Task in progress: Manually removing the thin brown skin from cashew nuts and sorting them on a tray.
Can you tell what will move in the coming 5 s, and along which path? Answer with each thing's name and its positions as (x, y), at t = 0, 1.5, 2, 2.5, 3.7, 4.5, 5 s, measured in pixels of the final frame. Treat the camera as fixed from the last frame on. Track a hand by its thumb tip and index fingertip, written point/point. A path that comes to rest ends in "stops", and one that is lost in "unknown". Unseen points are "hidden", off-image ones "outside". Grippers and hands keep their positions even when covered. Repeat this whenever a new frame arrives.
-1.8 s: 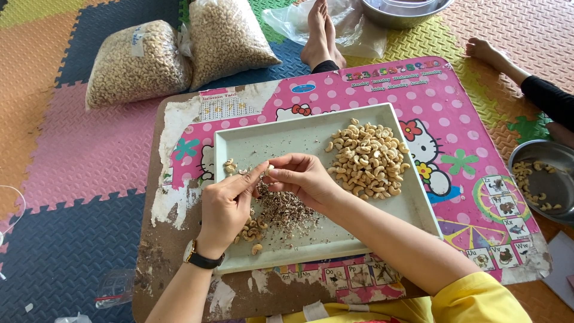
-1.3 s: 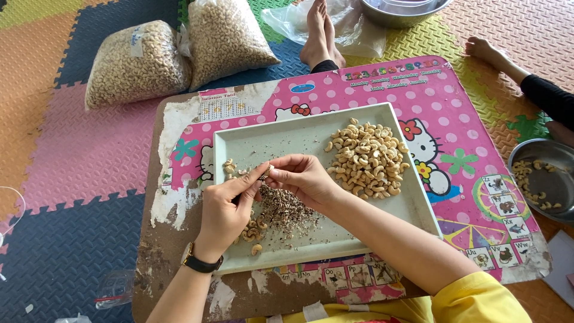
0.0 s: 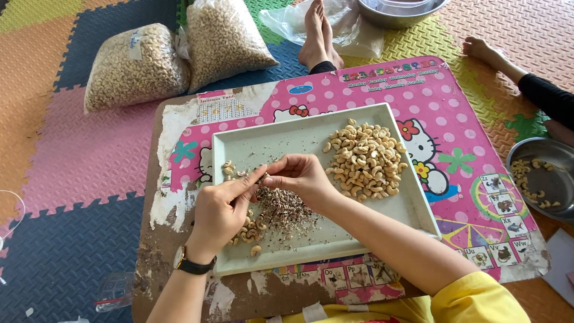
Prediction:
right hand: (266, 181)/(269, 172) (274, 170)/(268, 163) (276, 169)/(271, 164) (275, 172)/(268, 164) (277, 171)/(269, 165) (277, 170)/(270, 165) (273, 175)/(268, 166)

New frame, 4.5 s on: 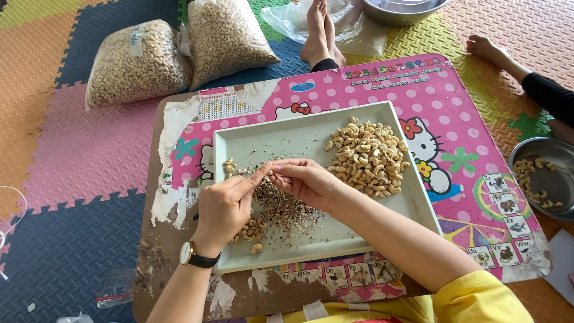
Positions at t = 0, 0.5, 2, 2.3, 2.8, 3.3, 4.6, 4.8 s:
right hand: (280, 169)/(272, 163) (276, 173)/(270, 164) (274, 174)/(271, 162) (274, 176)/(271, 163) (273, 178)/(270, 164) (273, 179)/(270, 163) (269, 181)/(269, 167) (270, 182)/(269, 167)

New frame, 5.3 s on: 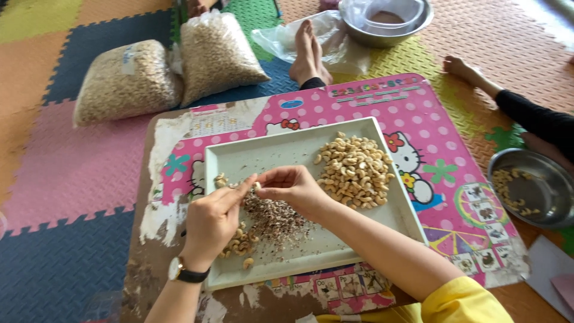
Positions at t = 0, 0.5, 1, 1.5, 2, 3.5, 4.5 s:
right hand: (258, 195)/(258, 180) (262, 185)/(259, 171) (269, 187)/(262, 177) (270, 187)/(265, 182) (269, 190)/(265, 182) (267, 192)/(264, 181) (266, 193)/(263, 180)

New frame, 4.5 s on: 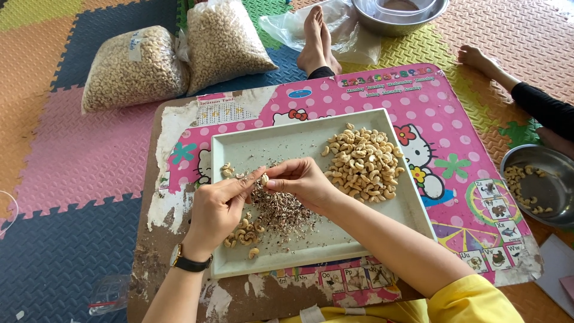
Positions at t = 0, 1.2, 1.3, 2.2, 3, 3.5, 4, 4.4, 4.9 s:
small black-handled peeling knife: (254, 184) (246, 186) (246, 186) (247, 188) (233, 190) (227, 191) (208, 176) (203, 160) (197, 168)
left hand: (251, 183)/(265, 172) (252, 184)/(265, 172) (253, 184)/(265, 172) (252, 186)/(266, 173) (247, 181)/(254, 169) (237, 187)/(232, 207) (228, 170)/(233, 172) (198, 163)/(215, 168) (192, 171)/(207, 172)
right hand: (269, 185)/(266, 173) (267, 183)/(264, 172) (267, 182)/(264, 171) (268, 183)/(265, 173) (270, 175)/(267, 173) (272, 172)/(265, 177) (347, 153)/(345, 146) (305, 156)/(300, 150) (230, 188)/(229, 193)

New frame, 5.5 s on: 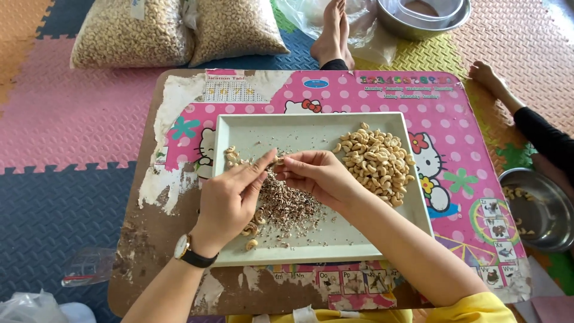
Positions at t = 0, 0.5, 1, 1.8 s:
small black-handled peeling knife: (265, 170) (277, 173) stops
left hand: (264, 171)/(278, 151) (275, 177)/(290, 156) (276, 176)/(288, 152) (268, 176)/(283, 151)

